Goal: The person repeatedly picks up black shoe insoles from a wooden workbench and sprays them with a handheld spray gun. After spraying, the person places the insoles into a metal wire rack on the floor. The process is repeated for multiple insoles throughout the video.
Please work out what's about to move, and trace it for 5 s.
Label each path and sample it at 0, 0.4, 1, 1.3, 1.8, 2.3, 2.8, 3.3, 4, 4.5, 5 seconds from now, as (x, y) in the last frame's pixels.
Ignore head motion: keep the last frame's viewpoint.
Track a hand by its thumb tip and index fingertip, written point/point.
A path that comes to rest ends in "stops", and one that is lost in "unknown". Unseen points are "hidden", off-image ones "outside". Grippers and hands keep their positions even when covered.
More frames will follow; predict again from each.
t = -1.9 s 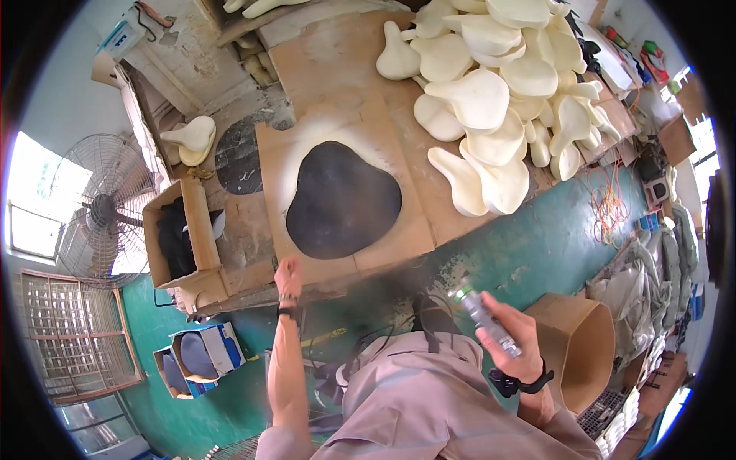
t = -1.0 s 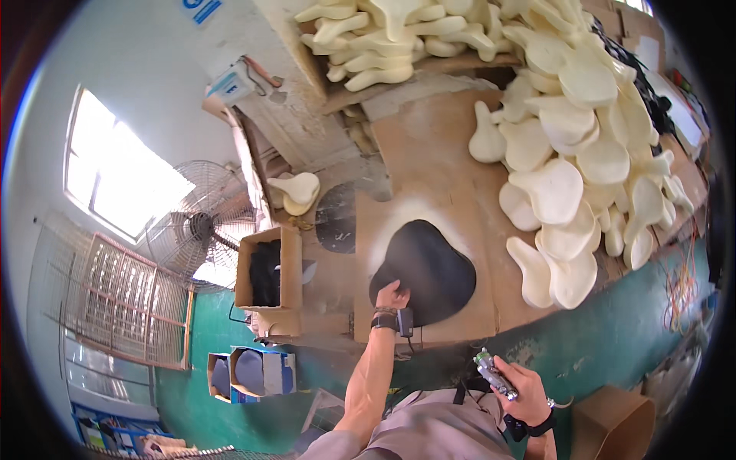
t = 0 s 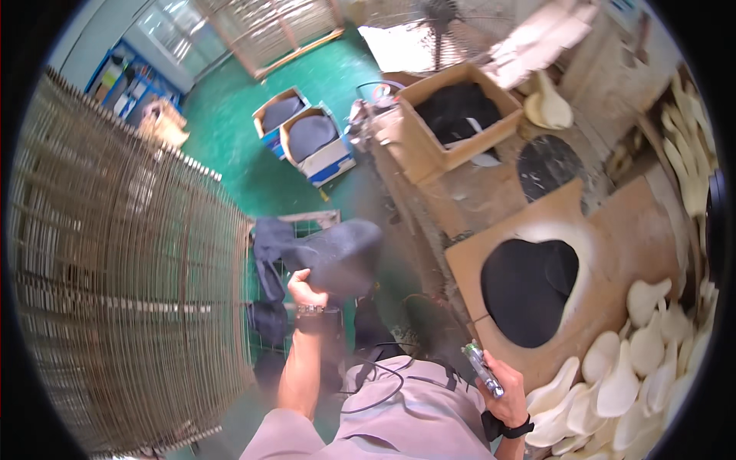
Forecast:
metal spray gun: (483, 369) (413, 312) (377, 292) (382, 302) (391, 309) (406, 316) (421, 328) (491, 399) outside (461, 458) outside
black saddle-shaped fabric piece: (336, 256) (320, 262) (306, 225) (317, 238) stops
metal wire grid shelf: hidden hidden hidden hidden hidden (208, 292) (302, 255) stops
left hand: (306, 269)/(312, 260) (311, 264)/(314, 265) (301, 242)/(301, 240) (299, 263)/(303, 268) (276, 283)/(267, 277) (242, 293)/(232, 288) (367, 316)/(365, 311) (333, 330)/(331, 330) (383, 290)/(384, 287) (347, 305)/(350, 302) (369, 300)/(373, 298)
right hand: (480, 384)/(486, 353) (412, 323)/(413, 300) (371, 290)/(384, 290) (381, 306)/(385, 297) (391, 316)/(393, 301) (408, 326)/(405, 307) (420, 340)/(421, 317) (479, 407)/(500, 386) outside outside/(482, 450) outside

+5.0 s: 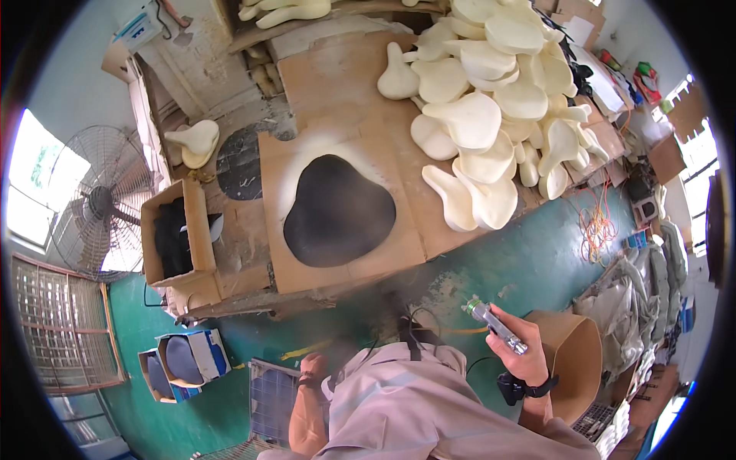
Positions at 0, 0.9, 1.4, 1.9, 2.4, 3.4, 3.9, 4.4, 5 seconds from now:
metal spray gun: (497, 327) (454, 296) (448, 290) (450, 305) (472, 297) (475, 321) (489, 312) (497, 324) (469, 302)
black saddle-shaped fabric piece: (338, 214) (338, 214) (338, 214) (338, 214) (338, 214) (338, 214) (338, 214) (338, 214) (318, 194)
left hand: (325, 364)/(325, 360) (319, 361)/(318, 358) (323, 365)/(324, 361) (326, 372)/(324, 369) (324, 365)/(322, 363) (324, 368)/(323, 367) (299, 296)/(298, 294) (309, 258)/(298, 251) (289, 177)/(291, 168)
right hand: (490, 338)/(492, 309) (456, 310)/(451, 280) (446, 305)/(441, 273) (453, 315)/(445, 280) (471, 309)/(468, 276) (474, 331)/(469, 296) (482, 331)/(482, 294) (492, 343)/(492, 307) (469, 318)/(469, 282)

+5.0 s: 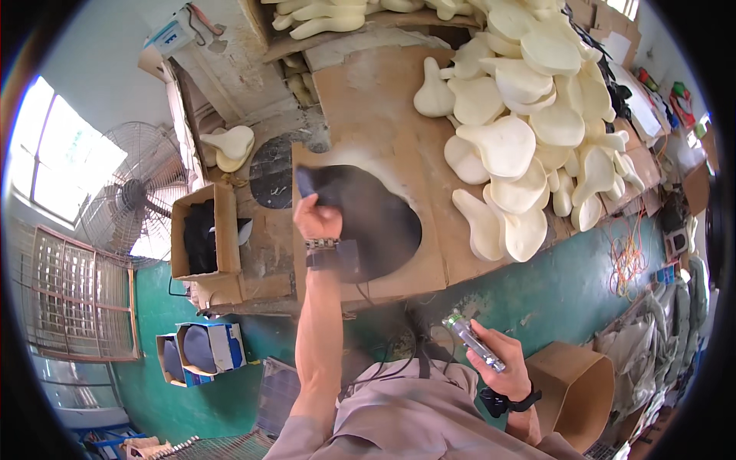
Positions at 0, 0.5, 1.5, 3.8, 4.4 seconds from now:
metal spray gun: (474, 342) (387, 361) (265, 408) (284, 394) (268, 392)
black saddle-shaped fabric piece: (343, 213) (276, 307) (282, 409) (273, 419) (273, 419)
left hand: (315, 194)/(318, 185) (253, 352)/(249, 335) (283, 426)/(287, 431) (280, 442)/(292, 440) (260, 392)/(262, 387)
right hand: (472, 357)/(477, 322) (439, 349)/(423, 323) (295, 396)/(286, 385) (298, 391)/(291, 382) (311, 380)/(291, 368)

